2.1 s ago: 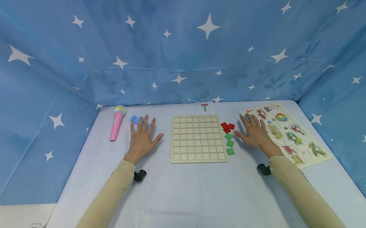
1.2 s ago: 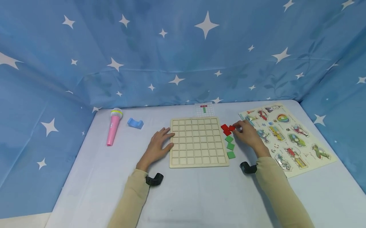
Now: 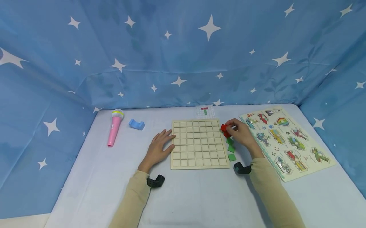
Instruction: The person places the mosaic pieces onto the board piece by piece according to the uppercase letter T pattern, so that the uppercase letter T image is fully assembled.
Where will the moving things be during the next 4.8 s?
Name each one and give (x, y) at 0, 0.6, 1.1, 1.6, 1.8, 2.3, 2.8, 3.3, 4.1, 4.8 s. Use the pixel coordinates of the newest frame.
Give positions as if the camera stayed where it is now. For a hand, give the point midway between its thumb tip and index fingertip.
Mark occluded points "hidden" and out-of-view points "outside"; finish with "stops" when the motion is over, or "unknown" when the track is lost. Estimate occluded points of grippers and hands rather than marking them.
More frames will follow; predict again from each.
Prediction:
red square tile: (224, 127) (213, 127) (206, 125) (198, 126) (194, 128) (190, 129) stops
right hand: (230, 126) (218, 125) (211, 124) (202, 125) (199, 125) (194, 127) (194, 128) (198, 127) (215, 125) (228, 128)

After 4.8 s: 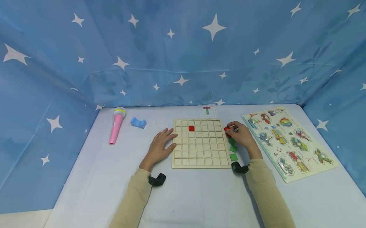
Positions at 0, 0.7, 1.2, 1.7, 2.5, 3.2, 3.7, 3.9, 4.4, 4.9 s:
red square tile: (227, 129) (227, 129) (228, 128) (226, 128) (214, 127) (204, 127) (198, 128) stops
right hand: (230, 128) (233, 130) (233, 128) (231, 126) (218, 125) (208, 125) (202, 126) (202, 126) (203, 126) (208, 126)

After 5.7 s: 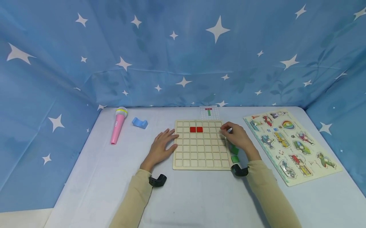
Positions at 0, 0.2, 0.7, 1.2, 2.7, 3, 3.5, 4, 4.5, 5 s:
red square tile: hidden hidden (231, 137) (231, 135) (220, 130) (215, 130) (211, 130) (206, 130) stops
right hand: (224, 131) (229, 133) (233, 137) (235, 138) (222, 131) (218, 130) (213, 131) (208, 130) (208, 130) (213, 130)

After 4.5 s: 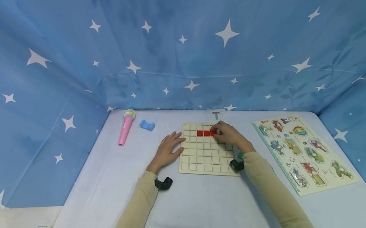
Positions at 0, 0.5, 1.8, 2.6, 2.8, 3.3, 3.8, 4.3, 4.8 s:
green square tile: (243, 164) (243, 164) (243, 164) (243, 164) (243, 166) (243, 167) (241, 159) (236, 152) (228, 148)
right hand: (215, 134) (221, 134) (245, 154) (247, 166) (247, 167) (248, 167) (246, 158) (240, 151) (233, 146)

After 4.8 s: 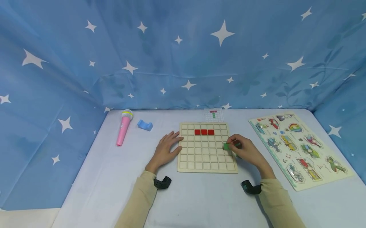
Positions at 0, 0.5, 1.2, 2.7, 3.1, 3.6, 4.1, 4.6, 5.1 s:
green square tile: (226, 146) (221, 144) (211, 140) (204, 138) stops
right hand: (231, 145) (225, 141) (216, 138) (209, 136) (213, 135) (220, 137) (230, 139) (238, 144) (243, 152)

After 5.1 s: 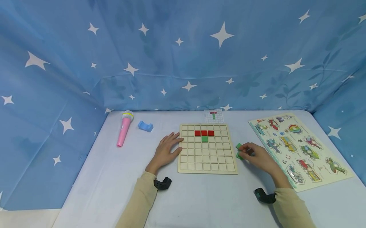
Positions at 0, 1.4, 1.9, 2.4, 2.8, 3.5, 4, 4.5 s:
green square tile: (238, 156) (239, 156) (232, 153) (225, 151) (220, 149) (215, 144) (209, 145) (204, 145)
right hand: (243, 153) (244, 159) (237, 155) (229, 152) (226, 150) (220, 143) (214, 143) (210, 144)

